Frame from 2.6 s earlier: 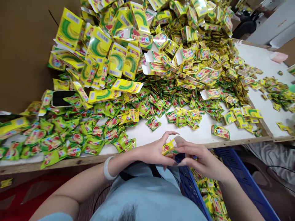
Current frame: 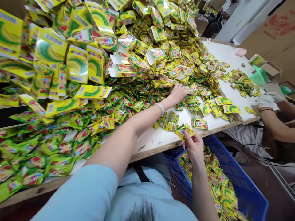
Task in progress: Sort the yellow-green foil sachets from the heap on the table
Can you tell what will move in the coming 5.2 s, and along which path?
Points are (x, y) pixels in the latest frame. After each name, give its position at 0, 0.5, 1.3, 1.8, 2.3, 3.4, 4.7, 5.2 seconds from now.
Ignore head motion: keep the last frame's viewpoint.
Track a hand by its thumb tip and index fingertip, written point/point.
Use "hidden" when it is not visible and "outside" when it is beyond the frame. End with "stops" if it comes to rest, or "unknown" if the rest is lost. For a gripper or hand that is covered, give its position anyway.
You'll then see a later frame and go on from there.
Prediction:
small yellow carton: (192, 90) (153, 130) (135, 151) (139, 153) hidden hidden hidden hidden
small yellow carton: (93, 92) (93, 92) (93, 92) (93, 92) (93, 92) (93, 92) (132, 134) (136, 139)
bunch of yellow-green sachets: (185, 132) (169, 132) (150, 144) hidden hidden hidden hidden hidden
bunch of yellow-green sachets: hidden hidden hidden hidden (170, 127) (167, 129) (146, 132) (143, 136)
left hand: (184, 93)/(185, 90) (146, 131)/(149, 115) (154, 156)/(155, 143) (159, 167)/(162, 143) (148, 124)/(145, 117) (148, 124)/(150, 121) (145, 149)/(141, 143) (146, 154)/(146, 125)
right hand: (186, 132)/(185, 131) (165, 136)/(163, 133) (153, 145)/(146, 148) (158, 160)/(148, 160) (188, 114)/(191, 110) (169, 129)/(173, 130) (155, 136)/(149, 131) (155, 134)/(147, 139)

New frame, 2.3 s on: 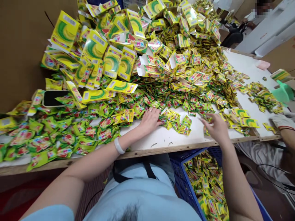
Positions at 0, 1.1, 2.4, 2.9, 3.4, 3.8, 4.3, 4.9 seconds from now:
small yellow carton: (122, 87) (122, 87) (154, 127) (155, 132) (156, 141) (159, 141) (226, 117) hidden
bunch of yellow-green sachets: (183, 128) (183, 128) (173, 124) (166, 129) (161, 130) hidden hidden hidden
left hand: (162, 122)/(161, 115) (164, 121)/(166, 119) (165, 142)/(161, 136) (164, 147)/(165, 122) (163, 160)/(165, 140) (164, 156)/(169, 134) (155, 136)/(160, 125) (153, 130)/(154, 126)
right hand: (203, 119)/(207, 115) (185, 129)/(188, 131) (177, 131)/(175, 125) (177, 130)/(167, 133) (165, 133)/(165, 136) (168, 142)/(164, 145) (224, 124)/(232, 118) (177, 126)/(185, 124)

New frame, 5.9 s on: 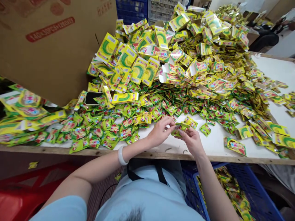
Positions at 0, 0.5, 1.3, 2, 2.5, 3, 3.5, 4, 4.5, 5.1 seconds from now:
small yellow carton: (125, 97) (140, 101) (169, 142) (181, 153) hidden hidden hidden hidden hidden hidden
small yellow carton: hidden hidden hidden hidden hidden hidden hidden (118, 74) (174, 135) (172, 136)
bunch of yellow-green sachets: (181, 130) (183, 130) (176, 139) hidden hidden hidden hidden hidden hidden hidden
bunch of yellow-green sachets: hidden hidden hidden (183, 128) (183, 128) (178, 127) (174, 128) (179, 132) (186, 140) (210, 132)
left hand: (176, 124)/(174, 126) (143, 108)/(142, 102) (178, 153)/(178, 127) (186, 168)/(192, 139) (165, 132)/(162, 124) (170, 124)/(172, 119) (168, 124)/(169, 122) (132, 82)/(126, 76) (166, 147)/(169, 125) (181, 151)/(181, 130)
right hand: (180, 131)/(181, 127) (183, 135)/(187, 133) (179, 141)/(175, 142) (188, 162)/(184, 164) (229, 130)/(231, 120) (188, 126)/(186, 129) (174, 130)/(173, 128) (179, 136)/(179, 135) (186, 141)/(182, 141) (206, 133)/(204, 131)

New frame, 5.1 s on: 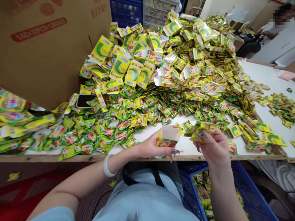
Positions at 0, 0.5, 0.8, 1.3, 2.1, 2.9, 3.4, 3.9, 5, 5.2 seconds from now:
small yellow carton: (168, 138) (167, 144) (167, 146) (239, 133) hidden hidden hidden hidden hidden hidden
small yellow carton: (165, 81) (165, 81) (165, 81) (165, 81) (165, 81) (162, 81) (169, 126) (167, 129) (169, 146) (171, 148)
bunch of yellow-green sachets: (203, 132) (178, 137) hidden hidden hidden hidden hidden hidden hidden hidden
bunch of yellow-green sachets: hidden hidden (187, 126) (187, 126) (188, 129) (184, 131) (180, 140) (178, 140) (176, 143) hidden
left hand: (177, 152)/(177, 132) (178, 158)/(177, 130) (173, 162)/(176, 133) (157, 135)/(159, 122) (181, 129)/(181, 125) (165, 95)/(167, 88) (160, 122)/(161, 126) (155, 139)/(166, 123) (177, 162)/(180, 131) (181, 168)/(183, 132)
right hand: (199, 134)/(198, 131) (177, 141)/(177, 146) (179, 149)/(174, 151) (241, 135)/(243, 136) (193, 129)/(193, 125) (183, 135)/(183, 135) (183, 141)/(176, 140) (180, 143)/(174, 141) (182, 148)/(176, 150) (178, 157)/(170, 159)

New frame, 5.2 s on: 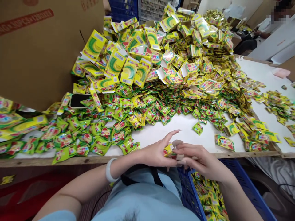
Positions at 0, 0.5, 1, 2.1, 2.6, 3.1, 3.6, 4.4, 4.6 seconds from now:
small yellow carton: (170, 150) (265, 143) stops
small yellow carton: hidden hidden (165, 74) (166, 72) (174, 115) (161, 122) (168, 141) (169, 150) (169, 151)
small yellow carton: hidden hidden hidden hidden (154, 129) (149, 136) stops
bunch of yellow-green sachets: hidden hidden (183, 128) (190, 131) (182, 125) (197, 130) (176, 140) hidden hidden
left hand: (180, 168)/(181, 131) (140, 124)/(138, 115) (135, 119)/(137, 119) (161, 73)/(160, 76) (161, 107)/(165, 106) (173, 133)/(171, 127) (179, 159)/(171, 151) (174, 167)/(178, 147) (172, 168)/(177, 149)
right hand: (176, 158)/(168, 159) (218, 130)/(224, 124) (190, 127)/(189, 128) (190, 131)/(188, 132) (179, 127)/(177, 124) (192, 131)/(191, 129) (179, 142)/(173, 142) (179, 150)/(178, 158) (177, 152)/(179, 160)

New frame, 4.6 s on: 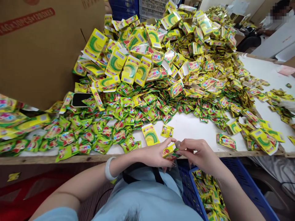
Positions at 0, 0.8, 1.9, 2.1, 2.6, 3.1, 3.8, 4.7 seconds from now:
small yellow carton: (171, 150) (247, 114) hidden hidden hidden hidden hidden hidden
small yellow carton: (150, 135) (150, 135) (150, 135) (150, 135) (150, 135) (150, 135) (158, 132) (164, 141)
bunch of yellow-green sachets: hidden hidden (165, 120) (165, 118) (166, 119) (169, 127) (184, 130) (173, 138)
left hand: (173, 167)/(178, 148) (170, 137)/(168, 128) (167, 122)/(165, 116) (166, 120)/(165, 113) (168, 117)/(164, 116) (167, 121)/(168, 121) (159, 140)/(162, 122) (176, 151)/(177, 139)
right hand: (178, 151)/(180, 159) (204, 123)/(204, 114) (190, 119)/(190, 120) (185, 121)/(185, 122) (169, 126)/(169, 129) (168, 126)/(165, 124) (182, 128)/(182, 131) (174, 142)/(167, 141)

